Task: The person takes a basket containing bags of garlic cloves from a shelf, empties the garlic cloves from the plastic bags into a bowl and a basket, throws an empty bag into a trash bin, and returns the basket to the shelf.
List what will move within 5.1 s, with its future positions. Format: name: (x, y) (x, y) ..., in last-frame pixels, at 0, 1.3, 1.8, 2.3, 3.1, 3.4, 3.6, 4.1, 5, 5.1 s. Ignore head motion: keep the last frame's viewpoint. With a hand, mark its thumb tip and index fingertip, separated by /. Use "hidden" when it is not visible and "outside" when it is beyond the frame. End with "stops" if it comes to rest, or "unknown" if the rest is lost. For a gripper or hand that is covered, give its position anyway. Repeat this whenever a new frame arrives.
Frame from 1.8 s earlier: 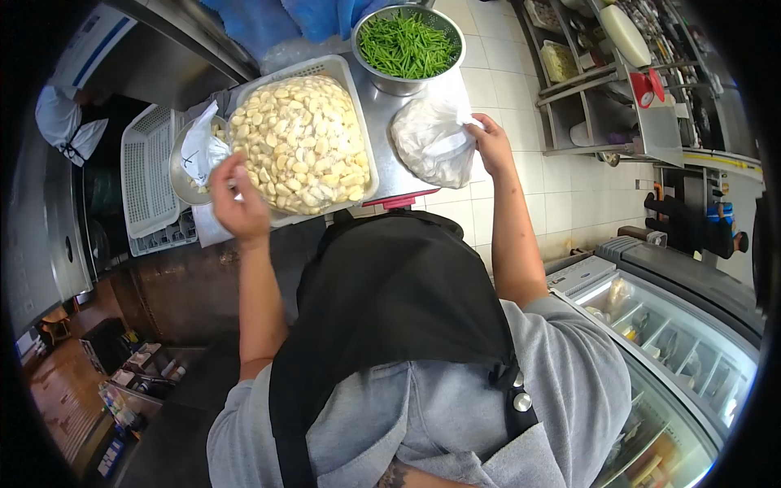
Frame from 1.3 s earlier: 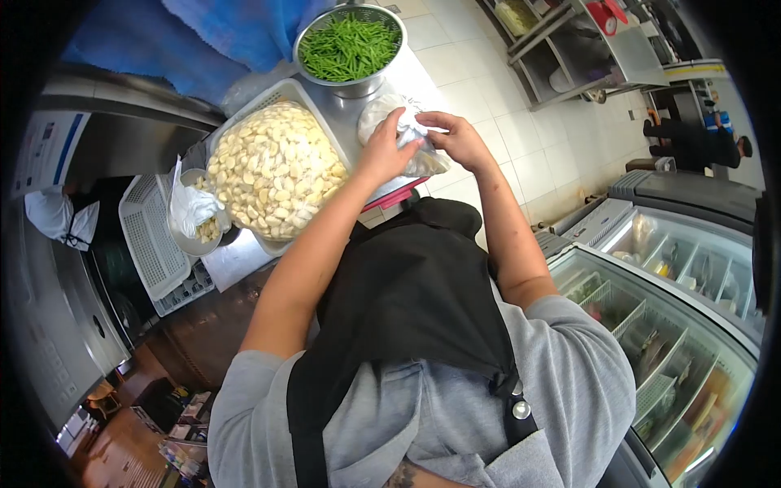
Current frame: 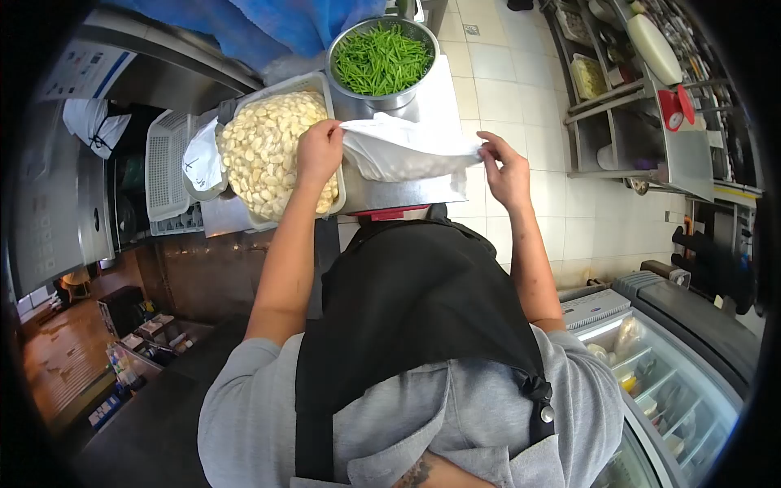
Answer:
white plastic bag: (405, 150) (430, 152) (418, 150) (407, 157) (385, 153) (402, 149) (411, 147) (404, 155) (399, 150) (401, 147)
left hand: (339, 133)/(343, 126) (415, 165)/(436, 141) (389, 190)/(398, 136) (390, 194)/(380, 134) (367, 192)/(357, 117) (380, 181)/(378, 121) (379, 159)/(381, 137) (372, 162)/(369, 122) (404, 149)/(400, 131) (398, 141)/(395, 128)
right hand: (483, 154)/(480, 139) (493, 141)/(488, 139) (502, 130)/(508, 111) (458, 165)/(457, 154) (394, 128)/(391, 128) (426, 171)/(429, 164) (399, 136)/(399, 133) (403, 135)/(400, 127) (417, 133)/(415, 130) (422, 125)/(420, 124)

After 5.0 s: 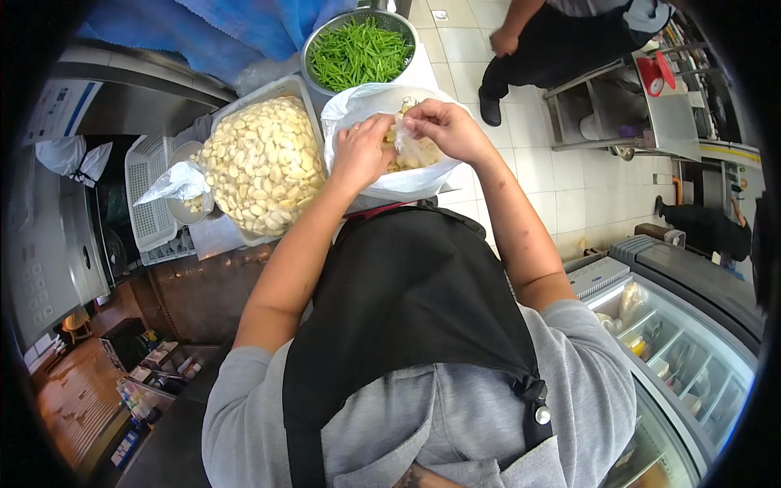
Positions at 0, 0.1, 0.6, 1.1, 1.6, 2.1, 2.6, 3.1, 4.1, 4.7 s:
white plastic bag: (390, 146) (391, 144) (398, 146) (397, 149) (398, 148) (407, 143) (408, 144) (408, 144) (418, 121) (421, 128)
clear plastic piece: (414, 142) (411, 134) (403, 129) (400, 114) (403, 113) (413, 103) (410, 101) (408, 98) (492, 74) outside
left hand: (394, 145)/(389, 127) (387, 138)/(383, 125) (396, 129)/(398, 107) (376, 114)/(372, 109) (376, 118)/(367, 114) (379, 111)/(377, 103) (376, 112)/(372, 101) (373, 106)/(370, 86) (374, 124)/(354, 114) (369, 164)/(346, 152)
right hand: (408, 127)/(404, 124) (412, 119)/(409, 118) (405, 119)/(405, 113) (440, 117)/(434, 101) (439, 94)/(431, 88) (466, 94)/(453, 79) (461, 94)/(446, 78) (461, 93)/(445, 76) (494, 73)/(491, 71) outside

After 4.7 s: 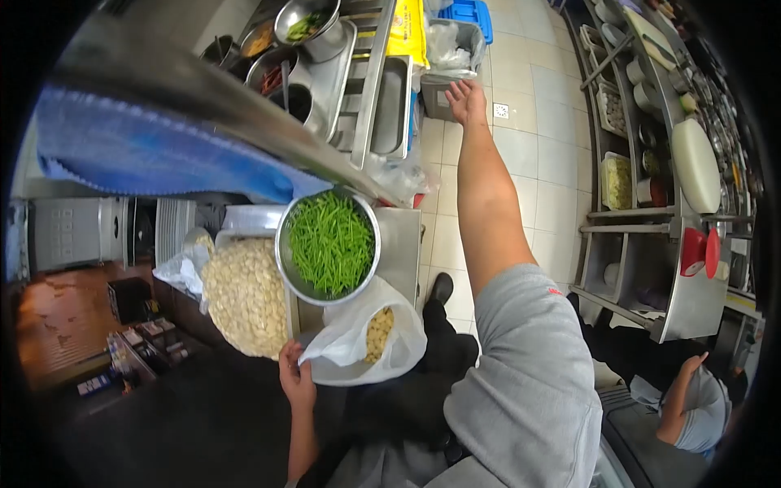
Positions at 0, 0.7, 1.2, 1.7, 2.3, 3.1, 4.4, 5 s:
large clear bag of garlic: (244, 296) (244, 296) (249, 298) (245, 307) (239, 304) (214, 300) (193, 330) (176, 326)
metal bowl of garlic: (195, 250) (195, 250) (195, 250) (195, 250) (201, 262) (199, 252) (199, 252) (216, 233)
paper-lined white plastic basket: (256, 232) (256, 232) (256, 232) (256, 232) (256, 232) (256, 232) (269, 283) hidden
left hand: (306, 361)/(292, 343) (291, 368)/(276, 348) (217, 321)/(228, 319) (218, 321)/(224, 319) (199, 284)/(204, 285) (203, 289)/(219, 298) (229, 277)/(239, 263) (216, 260)/(221, 260)
right hand: (466, 78)/(463, 77) (465, 325)/(464, 322) (298, 393)/(299, 377) (204, 319)/(202, 292) (182, 285)/(192, 281) (156, 290)/(173, 305) (74, 371)/(89, 343) (78, 329)/(90, 304)

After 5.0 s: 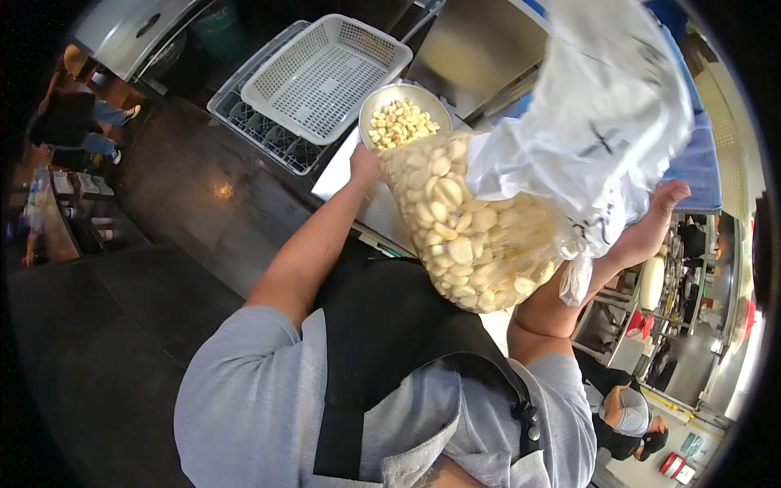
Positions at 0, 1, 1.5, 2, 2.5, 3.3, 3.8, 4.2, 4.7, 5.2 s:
large clear bag of garlic: (482, 217) (407, 153) (402, 160) (398, 179) (409, 176) stops
metal bowl of garlic: (404, 122) (279, 142) (295, 129) (313, 121) (419, 116) (427, 116) stops
left hand: (376, 146)/(370, 150) (245, 185)/(246, 177) (248, 171)/(250, 159) (255, 162)/(260, 151) (364, 133)/(366, 125) (478, 264)/(478, 256) (504, 273)/(505, 268) (572, 326)/(574, 314) (557, 300)/(552, 296) (558, 280)/(558, 277)
right hand: (680, 183)/(655, 165) (462, 63)/(460, 89) (473, 130)/(470, 126) (433, 98)/(443, 74) (560, 174)/(552, 161) (492, 275)/(488, 266) (556, 293)/(555, 283) (558, 322)/(550, 317) (550, 334)/(543, 330) (554, 329)/(549, 319)

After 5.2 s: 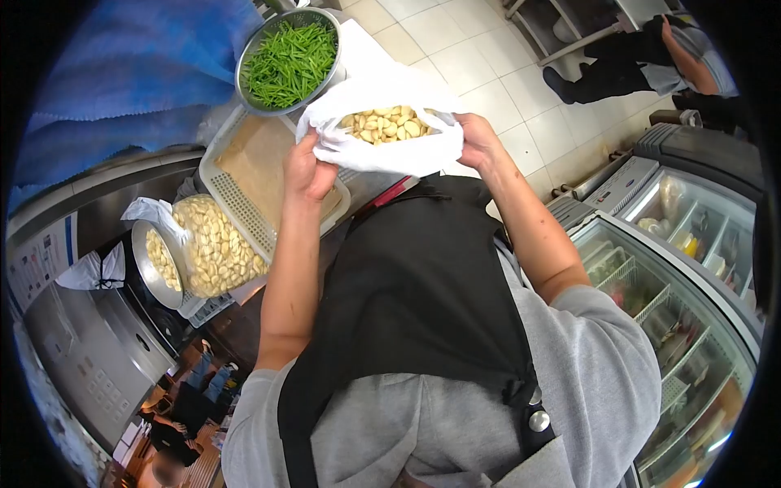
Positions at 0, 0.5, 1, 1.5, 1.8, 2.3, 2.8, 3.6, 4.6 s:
white plastic bag: (384, 124) (396, 110) (409, 116) (414, 122) (364, 155) (265, 171) (259, 152) (242, 171) (213, 188)
peeled garlic cloves: (386, 124) (388, 121) (399, 118) (399, 127) (344, 173) (216, 188) (225, 174) hidden hidden
left hand: (313, 124)/(325, 109) (347, 118)/(346, 114) (343, 121)/(347, 115) (342, 132)/(343, 119) (265, 201)/(264, 176) (216, 216)/(225, 211) (267, 212)/(265, 212) (196, 207)/(201, 207) (184, 244)/(184, 249)
right hand: (443, 112)/(427, 111) (432, 90)/(417, 95) (462, 89)/(455, 95) (469, 96)/(453, 91) (435, 120)/(412, 98) (230, 147)/(238, 138) (295, 192)/(296, 187) (215, 178)/(219, 172) (138, 199)/(143, 187)

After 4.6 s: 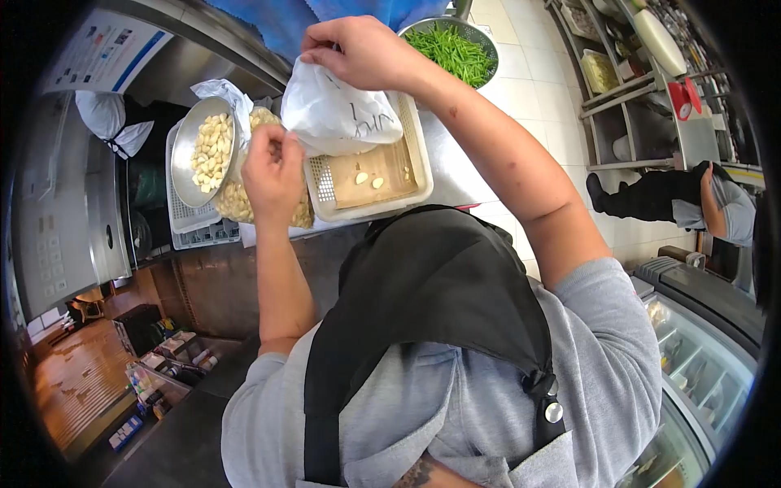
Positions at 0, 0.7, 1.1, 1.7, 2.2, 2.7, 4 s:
white plastic bag: (339, 112) (352, 128) (325, 125) (322, 126) (316, 134) (317, 126) (506, 78)
left hand: (295, 137)/(290, 142) (315, 99)/(295, 81) (279, 87)/(272, 79) (270, 98)/(267, 93) (277, 93)/(279, 95) (272, 97)/(265, 93) (379, 158)/(365, 131)
right hand: (304, 56)/(311, 51) (298, 84)/(301, 77) (334, 86)/(332, 75) (331, 83)/(336, 73) (328, 123)/(340, 114) (334, 82)/(340, 82) (562, 66)/(539, 46)

